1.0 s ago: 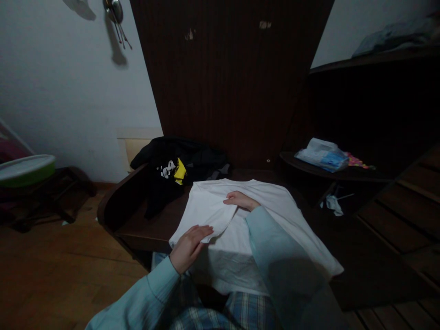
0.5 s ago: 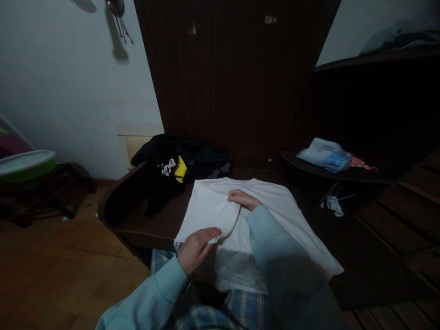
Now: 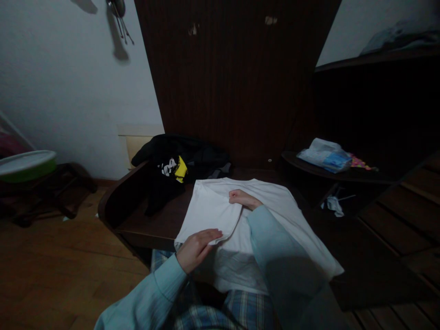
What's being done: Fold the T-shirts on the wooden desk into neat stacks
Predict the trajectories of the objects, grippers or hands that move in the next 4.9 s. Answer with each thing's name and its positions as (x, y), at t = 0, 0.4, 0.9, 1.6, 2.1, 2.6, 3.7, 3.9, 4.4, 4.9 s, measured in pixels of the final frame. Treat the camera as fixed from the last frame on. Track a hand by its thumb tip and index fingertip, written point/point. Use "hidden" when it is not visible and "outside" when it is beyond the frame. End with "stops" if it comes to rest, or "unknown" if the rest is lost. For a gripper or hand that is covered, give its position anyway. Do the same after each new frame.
white T-shirt: (242, 232) (242, 233) (239, 232) (221, 229) (232, 229) stops
left hand: (213, 244)/(223, 236) (214, 243)/(222, 233) (205, 217)/(202, 203) unknown
right hand: (231, 203)/(234, 201) (226, 196)/(231, 198) (219, 198)/(228, 198) (200, 199)/(207, 198) (221, 196)/(217, 194) (221, 201)/(222, 191) (297, 208)/(296, 211) (296, 190)/(293, 191) (300, 209)/(303, 211) (299, 194)/(299, 196)

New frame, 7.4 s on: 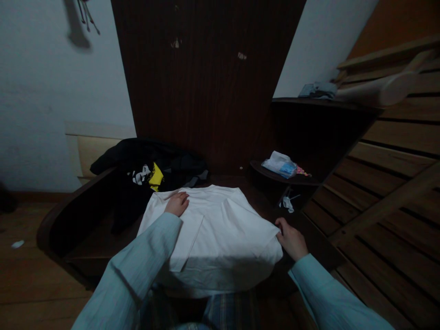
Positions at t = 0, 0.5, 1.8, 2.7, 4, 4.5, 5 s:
right hand: (278, 231)/(274, 226) (277, 230)/(271, 229) (236, 186)/(233, 184) (222, 207)/(218, 208) (199, 232)/(206, 217) (207, 224)/(206, 221) (207, 208)/(204, 208)

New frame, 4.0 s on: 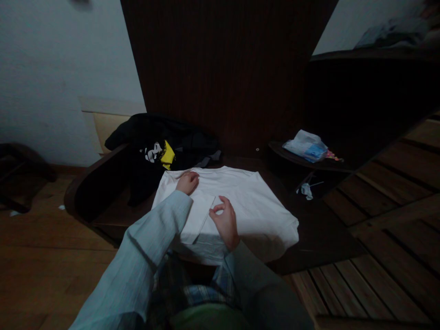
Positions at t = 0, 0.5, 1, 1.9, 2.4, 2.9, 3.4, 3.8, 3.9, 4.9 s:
right hand: (210, 211)/(218, 197) (218, 204)/(217, 201) (219, 189)/(216, 188) (295, 218)/(295, 212) (299, 222)/(293, 221) (264, 228)/(261, 229) (261, 224)/(260, 227) (233, 205)/(235, 202) (228, 204)/(232, 201) (223, 189)/(224, 195)

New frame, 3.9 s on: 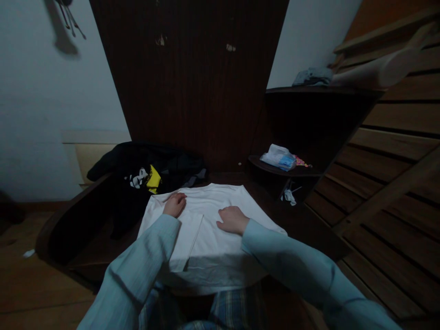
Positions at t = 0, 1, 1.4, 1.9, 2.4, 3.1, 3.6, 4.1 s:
white T-shirt: (213, 235) (214, 235) (214, 235) (213, 236) (214, 235) (217, 235) (223, 233) (222, 235)
left hand: (184, 200)/(187, 197) (183, 200)/(186, 198) (177, 202)/(177, 197) (148, 228)/(139, 235) (169, 224)/(168, 223) (190, 230)/(191, 225) (202, 219)/(203, 215) (202, 219)/(203, 216)
right hand: (217, 221)/(221, 218) (211, 207)/(212, 213) (211, 207)/(212, 212) (211, 207)/(211, 211) (210, 207)/(211, 211) (211, 207)/(212, 211) (222, 202)/(222, 206) (207, 200)/(210, 203)

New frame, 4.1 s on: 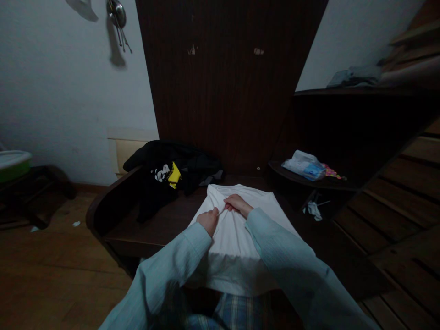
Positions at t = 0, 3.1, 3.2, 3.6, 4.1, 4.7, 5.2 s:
left hand: (215, 218)/(216, 215) (214, 268)/(217, 258) (216, 266)/(219, 256) (231, 277)/(236, 270) (228, 251)/(231, 241) (215, 242)/(208, 223) (214, 248)/(207, 228)

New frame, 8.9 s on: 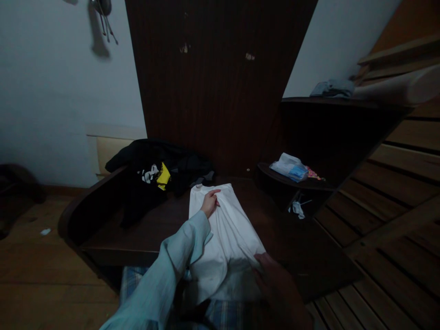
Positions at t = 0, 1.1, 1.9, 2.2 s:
left hand: (216, 197)/(220, 190) (220, 197)/(217, 186) (216, 221)/(212, 223) (213, 220)/(211, 223)
right hand: (254, 277)/(247, 265) (229, 208)/(225, 208) (216, 196)/(215, 198) (210, 196)/(212, 200)

